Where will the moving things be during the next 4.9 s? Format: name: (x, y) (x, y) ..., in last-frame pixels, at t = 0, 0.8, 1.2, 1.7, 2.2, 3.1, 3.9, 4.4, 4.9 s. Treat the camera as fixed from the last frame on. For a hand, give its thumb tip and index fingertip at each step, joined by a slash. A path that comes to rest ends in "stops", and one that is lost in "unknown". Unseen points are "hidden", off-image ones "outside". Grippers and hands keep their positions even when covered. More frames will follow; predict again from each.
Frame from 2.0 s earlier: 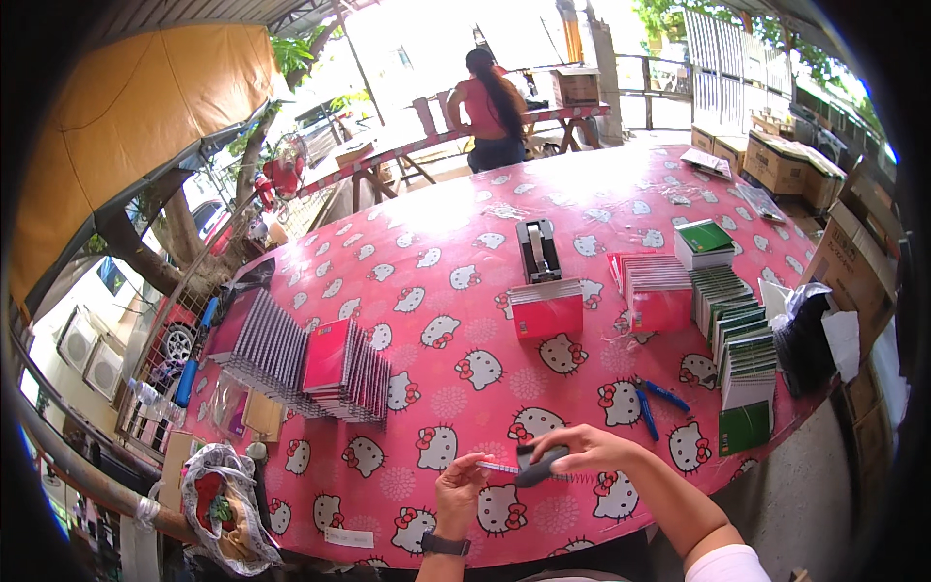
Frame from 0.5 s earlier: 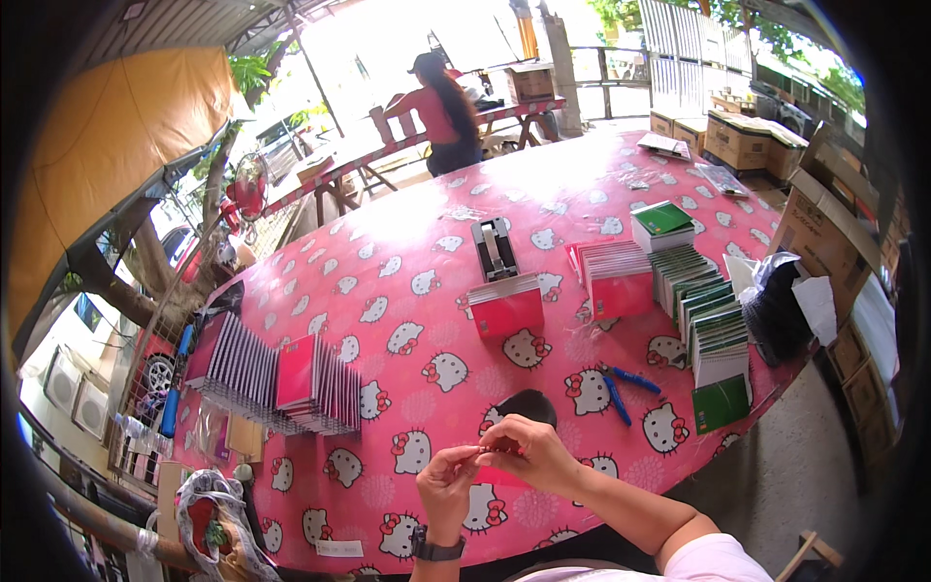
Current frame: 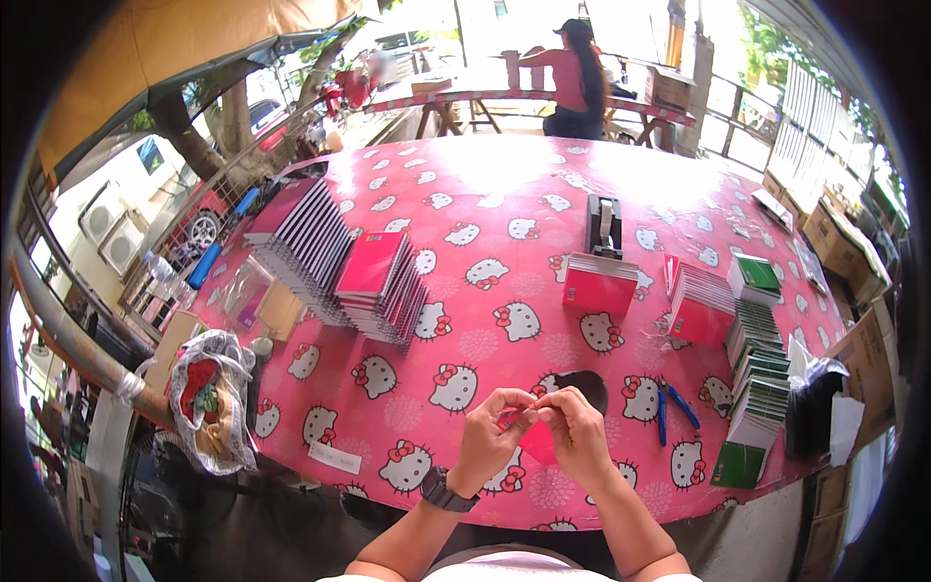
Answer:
pink notebook: (535, 436) (368, 261) stops
pink notebook: hidden hidden (593, 284) (525, 427) (526, 445) (536, 445) (527, 439) (539, 412) (528, 419)
bunch of black spiral coils: hidden hidden hidden hidden hidden (819, 385) (670, 345) stops
left hand: (535, 412)/(530, 403) (339, 278)/(320, 272) (443, 351)/(434, 325) (512, 433)/(506, 412) (533, 455)/(554, 443) (544, 456)/(565, 444) (545, 443)/(554, 434) (547, 416)/(555, 403) (542, 425)/(552, 412)
right hand: (536, 413)/(542, 405) (565, 411)/(574, 375) (620, 278)/(617, 271) (552, 429)/(559, 422) (725, 385)/(729, 381) (818, 386)/(826, 377) (696, 341)/(698, 320) (580, 415)/(580, 393) (578, 424)/(574, 413)

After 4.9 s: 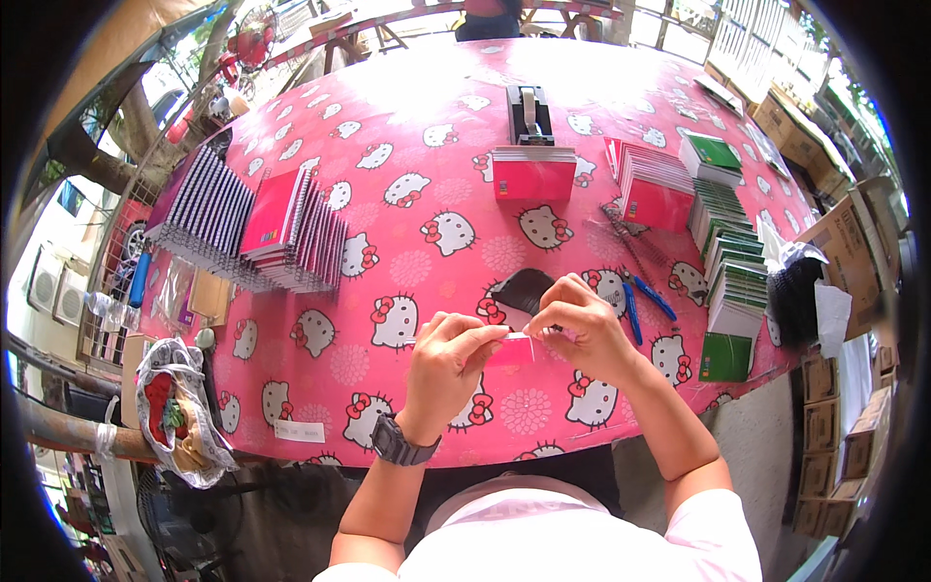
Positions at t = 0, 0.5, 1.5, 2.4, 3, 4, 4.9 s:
black rubber pad: (524, 290) (524, 290) (538, 353) (514, 343) (505, 326) (534, 279) (534, 279)
pink notebook: (477, 342) (471, 353) (475, 372) (481, 371) (497, 366) (480, 349) (483, 379)
black spiral coil: (556, 333) (546, 352) (539, 372) (498, 363) (503, 359) (476, 334) (477, 342)
left hand: (496, 345)/(503, 329) (515, 353)/(513, 339) (501, 375)/(488, 362) (472, 358)/(433, 313) (452, 351)/(448, 325) (454, 338)/(455, 323) (472, 341)/(466, 331)
right hand: (536, 337)/(528, 327) (532, 355)/(516, 318) (558, 363)/(530, 344) (542, 350)/(512, 336) (503, 340)/(503, 318) (471, 340)/(476, 321) (479, 349)/(474, 331)

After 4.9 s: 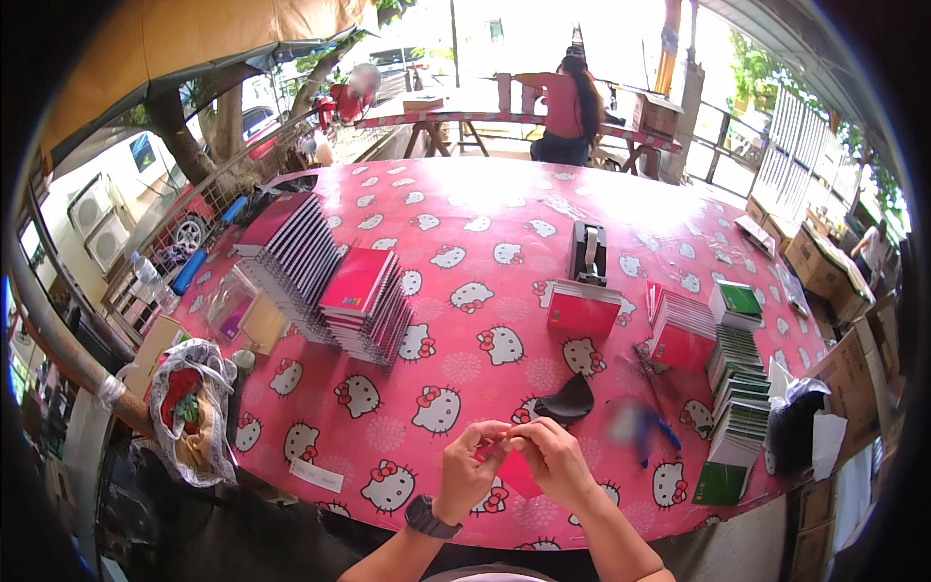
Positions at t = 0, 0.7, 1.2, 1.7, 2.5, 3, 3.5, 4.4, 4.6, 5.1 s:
pink notebook: (516, 469) (371, 279) (357, 279) stops
pink notebook: hidden hidden (585, 304) (587, 296) (496, 456) (497, 425) (493, 422) (500, 438) (496, 443) (495, 446)
black spiral coil: hidden hidden hidden hidden hidden (577, 394) (562, 428) (563, 442) (562, 456) (560, 471)
left hand: (507, 440)/(504, 430) (406, 268)/(394, 246) (585, 310)/(588, 300) (578, 295)/(577, 290) (503, 457)/(510, 451) (506, 434)/(513, 425) (513, 431)/(513, 421) (516, 443)/(514, 433) (540, 454)/(537, 438) (535, 461)/(532, 448)
right hand: (513, 447)/(512, 431) (563, 438)/(575, 404) (558, 440)/(574, 404) (559, 433)/(575, 401) (640, 378)/(649, 372) (576, 401)/(582, 377) (550, 435)/(546, 415) (549, 458)/(545, 430) (551, 456)/(544, 435) (547, 426)/(563, 386)

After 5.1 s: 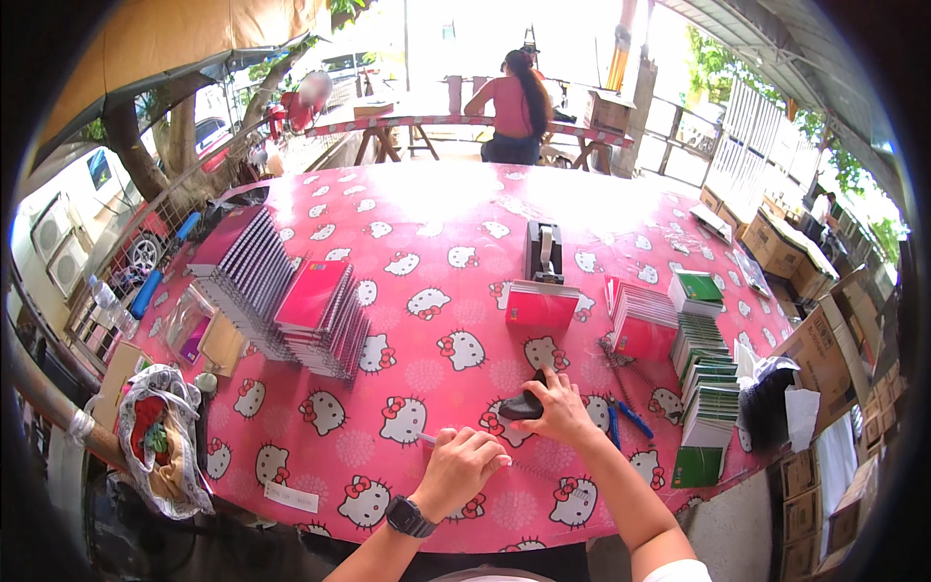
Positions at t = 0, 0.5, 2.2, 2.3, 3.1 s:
black rubber pad: (524, 403) (526, 460) (531, 408) stops
pink notebook: (465, 453) (465, 462) (488, 462) (490, 458) (499, 493)
black spiral coil: (534, 471) (522, 482) (487, 448) (489, 446) (495, 461)
left hand: (507, 464)/(503, 451) (486, 471)/(481, 454) (457, 444)/(462, 425) (459, 445)/(464, 427) (477, 463)/(484, 447)
right hand: (515, 427)/(527, 386) (530, 467)/(511, 455) (498, 446)/(505, 415) (492, 451)/(498, 424) (481, 477)/(487, 444)

